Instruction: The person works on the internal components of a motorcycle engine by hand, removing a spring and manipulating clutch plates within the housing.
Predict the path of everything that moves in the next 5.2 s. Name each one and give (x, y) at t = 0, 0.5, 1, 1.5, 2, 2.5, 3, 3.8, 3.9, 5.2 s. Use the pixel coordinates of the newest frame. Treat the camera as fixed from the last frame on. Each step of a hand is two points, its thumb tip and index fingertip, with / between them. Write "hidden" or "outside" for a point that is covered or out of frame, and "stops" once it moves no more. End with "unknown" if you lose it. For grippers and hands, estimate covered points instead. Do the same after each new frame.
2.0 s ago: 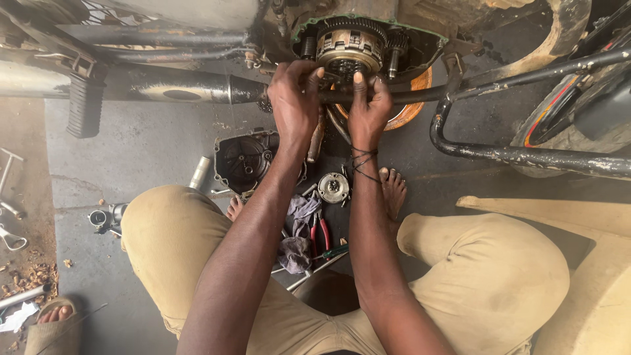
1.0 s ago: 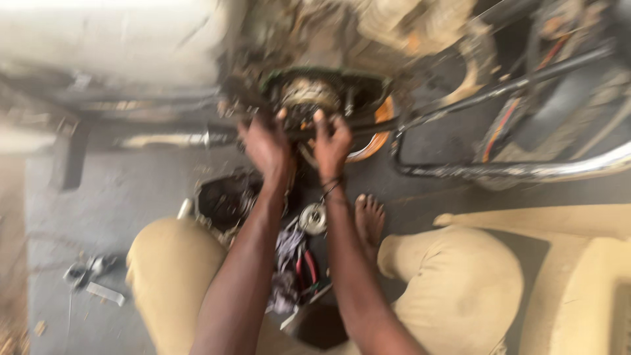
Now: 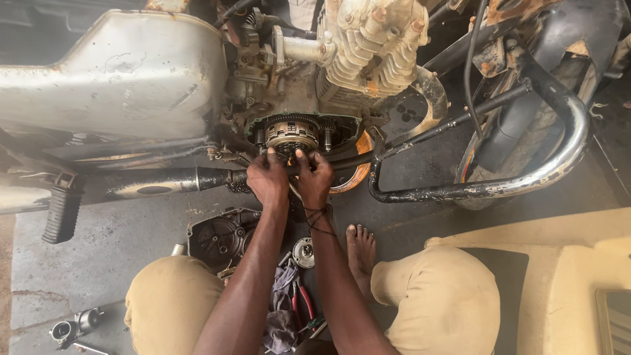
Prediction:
left hand: (270, 150)/(273, 160) (275, 149)/(272, 157) (282, 153)/(277, 163) (278, 154)/(272, 157) (285, 152)/(266, 151) (289, 151)/(269, 144) (296, 154)/(267, 148) (285, 157)/(269, 150) (281, 158)/(270, 151) (277, 156)/(266, 152)

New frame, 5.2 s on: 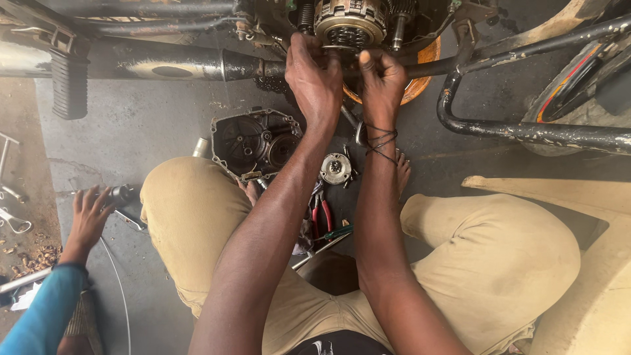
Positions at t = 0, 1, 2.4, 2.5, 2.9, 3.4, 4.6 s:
round metal clutch lifter plate: (341, 48) (345, 46) (344, 44) (342, 44) (339, 43) (331, 37) (351, 36)
left hand: (330, 51)/(318, 42) (328, 52)/(325, 38) (361, 44)/(338, 56) (357, 43)/(338, 53) (353, 47)/(332, 63) (350, 37)/(330, 46) (368, 36)/(350, 45)
right hand: (361, 53)/(359, 58) (355, 53)/(360, 55) (353, 61)/(354, 60) (354, 63)/(356, 58) (392, 111)/(383, 109) (362, 158)/(362, 148) (377, 72)/(376, 70)

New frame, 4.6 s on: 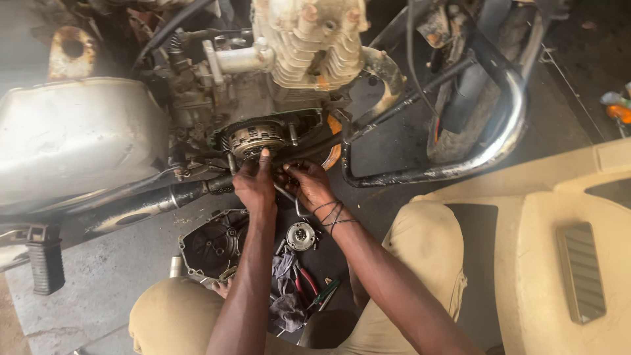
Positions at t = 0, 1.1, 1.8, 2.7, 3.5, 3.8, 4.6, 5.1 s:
right hand: (288, 167)/(287, 165) (277, 168)/(280, 163) (277, 160)/(280, 156) (282, 155)/(279, 168) (282, 157)/(279, 166) (284, 160)/(278, 164) (282, 161)/(268, 162) (282, 159)/(269, 160)

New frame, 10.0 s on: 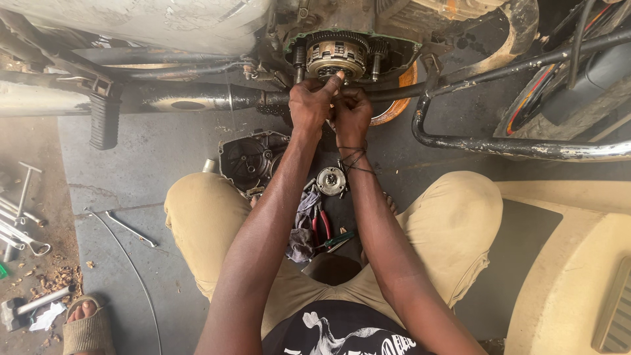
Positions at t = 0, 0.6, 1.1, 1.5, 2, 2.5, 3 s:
round metal clutch lifter plate: (332, 75) (329, 73) (330, 77) (330, 74) (335, 83) (344, 82) (336, 82)
left hand: (341, 77)/(326, 85) (337, 77)/(310, 76) (338, 79)/(314, 81) (331, 65)/(291, 58) (411, 124)/(380, 15) (262, 193)/(257, 185) (297, 171)/(295, 141)
right hand: (334, 89)/(338, 94) (336, 91)/(335, 90) (338, 90)/(335, 97) (339, 89)/(335, 95) (340, 96)/(335, 98) (354, 86)/(343, 88) (346, 91)/(333, 91)

